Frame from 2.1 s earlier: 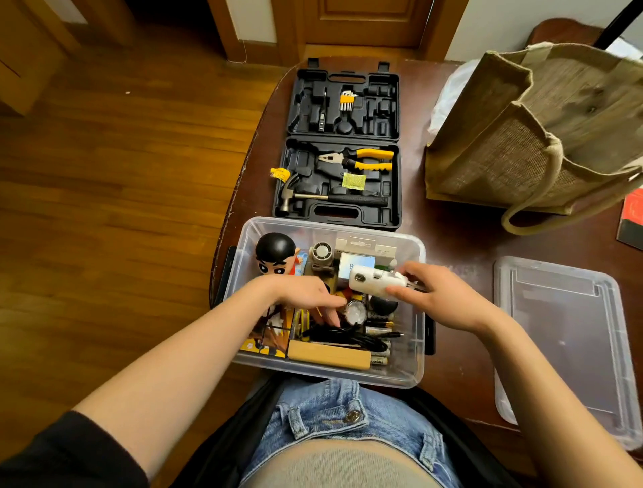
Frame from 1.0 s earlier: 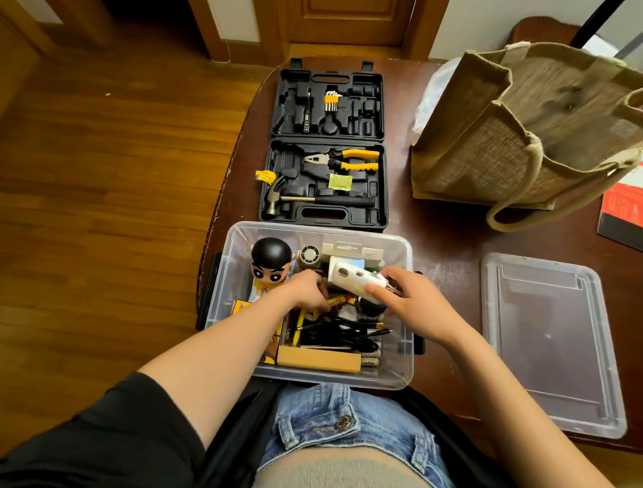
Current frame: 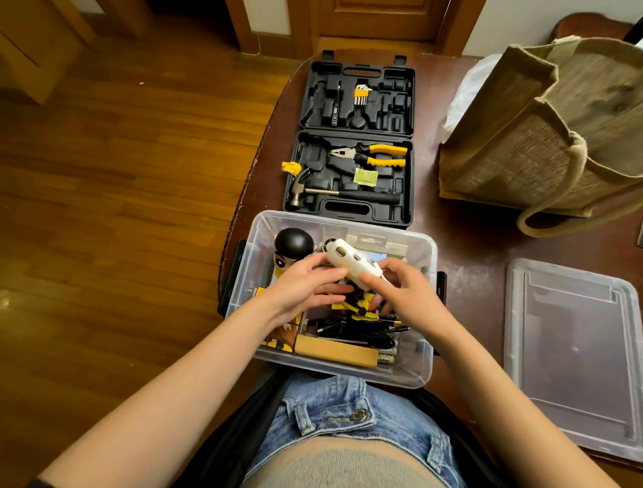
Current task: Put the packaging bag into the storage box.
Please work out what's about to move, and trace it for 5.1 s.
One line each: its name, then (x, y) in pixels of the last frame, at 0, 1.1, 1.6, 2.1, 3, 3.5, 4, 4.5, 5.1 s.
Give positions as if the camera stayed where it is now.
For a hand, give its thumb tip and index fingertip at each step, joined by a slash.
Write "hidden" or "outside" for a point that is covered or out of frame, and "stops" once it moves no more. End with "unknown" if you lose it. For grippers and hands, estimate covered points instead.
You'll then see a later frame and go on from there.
white compact camera: (355, 264) (326, 295) (320, 277) (330, 281) (335, 274) (335, 275) (334, 277) (333, 274) (328, 272)
yellow utility knife: (362, 318) hidden (327, 294) (335, 313) stops
left hand: (346, 273)/(348, 257) (324, 281)/(327, 298) (311, 265)/(315, 267) (324, 267)/(324, 276) (311, 266)/(322, 264) (316, 272)/(307, 264) (306, 277)/(310, 277) (324, 283)/(318, 260) (331, 289)/(331, 288)
right hand: (361, 274)/(362, 273) (333, 302)/(332, 278) (348, 291)/(345, 283) (362, 300)/(357, 297) (368, 302)/(354, 294) (368, 303)/(355, 293) (364, 304)/(350, 294) stops

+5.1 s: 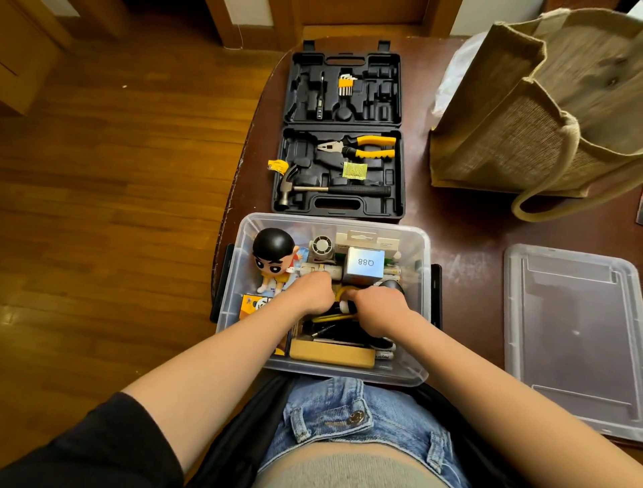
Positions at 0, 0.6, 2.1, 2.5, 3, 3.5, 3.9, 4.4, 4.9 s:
coiled black cable: (346, 334) (346, 334) (372, 288) (358, 283) (305, 277) (322, 285) (323, 296) (326, 303) (329, 297)
black cable bundle with white tie: (343, 307) (345, 315) (358, 342) (344, 357) stops
yellow utility knife: (332, 318) hidden hidden (310, 323) (310, 323) (310, 323) (310, 323) hidden hidden
left hand: (325, 288)/(325, 287) (336, 317)/(346, 300) (358, 329)/(362, 301) (348, 285)/(354, 266) (298, 274)/(307, 263) (309, 283)/(326, 273) (316, 285)/(329, 248) (321, 293)/(333, 291) (322, 294)/(330, 292)
right hand: (362, 305)/(341, 291) (374, 304)/(363, 303) (399, 288)/(381, 279) (363, 276)/(354, 272) (335, 293)/(334, 272) (344, 261)/(328, 254) (334, 275)/(324, 279) (335, 289)/(324, 297) (337, 290)/(325, 296)

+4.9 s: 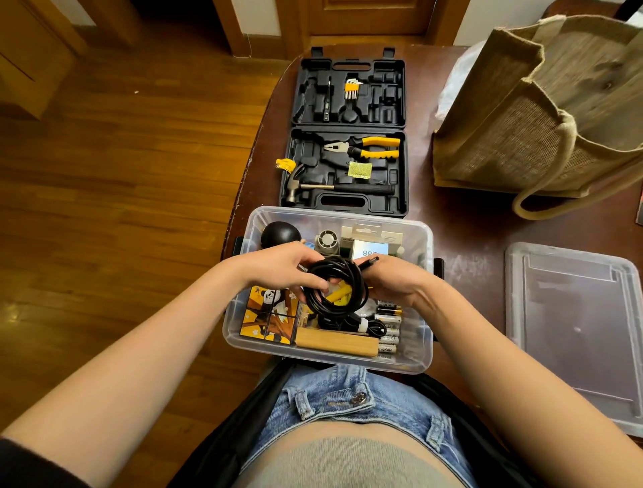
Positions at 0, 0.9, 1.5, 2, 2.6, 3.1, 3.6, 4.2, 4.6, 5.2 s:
coiled black cable: (335, 286) (327, 262) (325, 279) (333, 280) stops
black cable bundle with white tie: (358, 324) (358, 324) (358, 324) (358, 324) (358, 324) (358, 324) (358, 324) hidden hidden (330, 285)
yellow tape measure: (340, 294) (340, 294) (340, 294) (340, 294) (340, 294) (340, 294) (340, 294) (340, 294) (340, 294) (357, 298)
yellow utility knife: hidden (319, 304) (325, 301) (344, 312) (344, 309) (347, 314) (351, 312) (354, 319) (358, 324) hidden
left hand: (328, 283)/(335, 281) (324, 262)/(318, 262) (318, 271)/(317, 268) (320, 273)/(321, 259) (312, 265)/(313, 258) (323, 274)/(315, 250) (335, 291)/(340, 283) (331, 320)/(343, 307) (332, 323)/(334, 313) (324, 278)/(322, 270)
right hand: (343, 280)/(331, 284) (331, 304)/(328, 290) (332, 315)/(336, 286) (345, 318)/(351, 309) (348, 312)/(350, 308) (351, 316)/(354, 308) (367, 314)/(364, 307) (382, 315)/(380, 315) (385, 325)/(387, 320) (373, 319)/(383, 323)

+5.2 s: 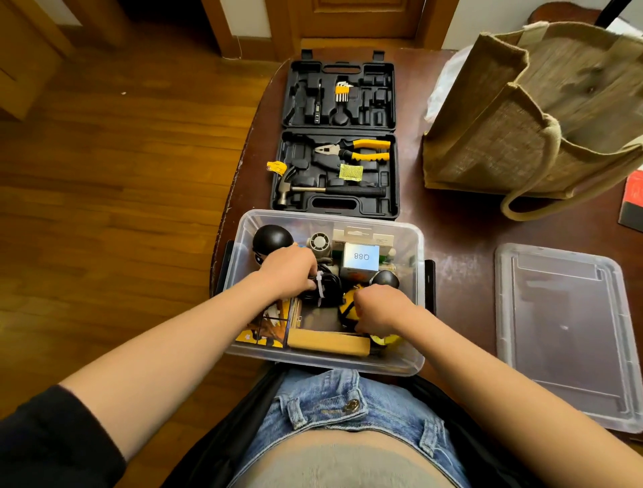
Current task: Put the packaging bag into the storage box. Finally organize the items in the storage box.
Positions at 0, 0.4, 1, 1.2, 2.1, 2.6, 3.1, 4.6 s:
black cable bundle with white tie: (321, 289) (321, 291) (325, 306) (325, 306) (328, 306) (324, 324) stops
left hand: (316, 281)/(315, 273) (311, 281)/(311, 272) (312, 292)/(311, 287) (314, 290)/(312, 286) (324, 291)/(318, 285) (305, 300)/(312, 292) (301, 297)/(309, 301) (300, 288)/(310, 258)
right hand: (365, 322)/(376, 325) (356, 315)/(354, 308) (358, 310)/(350, 312) (357, 308)/(351, 313) (332, 313)/(331, 304) (338, 321)/(339, 310) (336, 329)/(351, 319) (332, 300)/(329, 298)

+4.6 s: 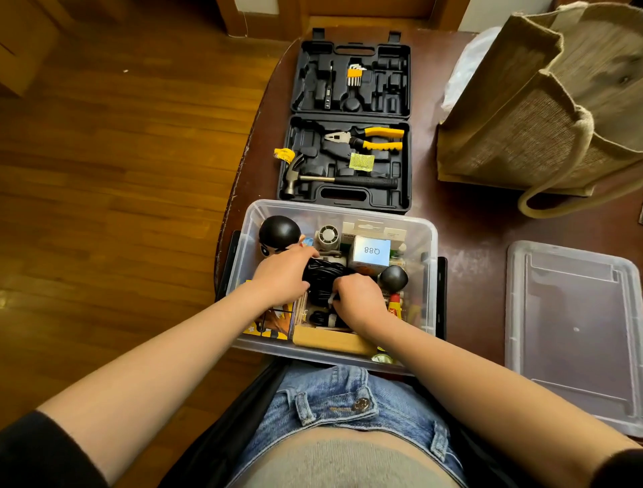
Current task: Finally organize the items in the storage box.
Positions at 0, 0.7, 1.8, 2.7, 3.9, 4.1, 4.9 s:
yellow tape measure: hidden hidden (363, 291) (363, 291) (362, 297) (366, 296) (385, 275)
left hand: (306, 281)/(318, 251) (315, 284)/(327, 284) (311, 284)/(334, 280) (327, 302)/(336, 285) (343, 290)/(358, 275) (345, 300)/(362, 270) (345, 313)/(351, 307)
right hand: (339, 294)/(336, 293) (340, 298)/(336, 290) (345, 323)/(344, 315) (395, 296)/(387, 297) (362, 310)/(376, 299) (366, 299)/(379, 288) (388, 265)/(394, 252)

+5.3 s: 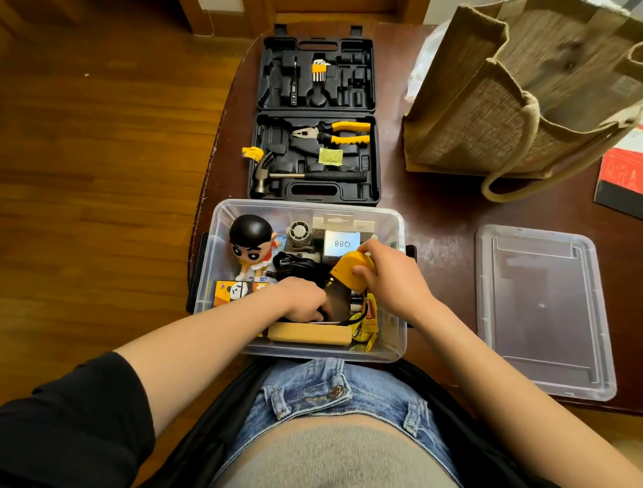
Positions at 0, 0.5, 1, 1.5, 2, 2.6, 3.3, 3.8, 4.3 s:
coiled black cable: (299, 268) (299, 268) (310, 275) (304, 278) (303, 278) (305, 280) (306, 279) (311, 277) (278, 264)
yellow tape measure: (353, 271) (354, 273) (353, 279) (347, 282) (334, 274) (332, 277) (329, 278) (336, 276) (338, 277)
left hand: (323, 315)/(337, 312) (316, 299)/(332, 300) (301, 255)/(306, 253) (286, 264)/(297, 259) (286, 264)/(303, 255) (293, 264)/(304, 257) (304, 269)/(307, 257) (312, 269)/(321, 257) (328, 285)/(342, 268)
right hand: (353, 261)/(357, 246) (357, 271)/(353, 253) (366, 276)/(360, 264) (361, 276)/(356, 269) (351, 275)/(345, 275) (357, 277)/(345, 273) (344, 284)/(337, 277) (367, 267)/(362, 260) (365, 264)/(369, 256)

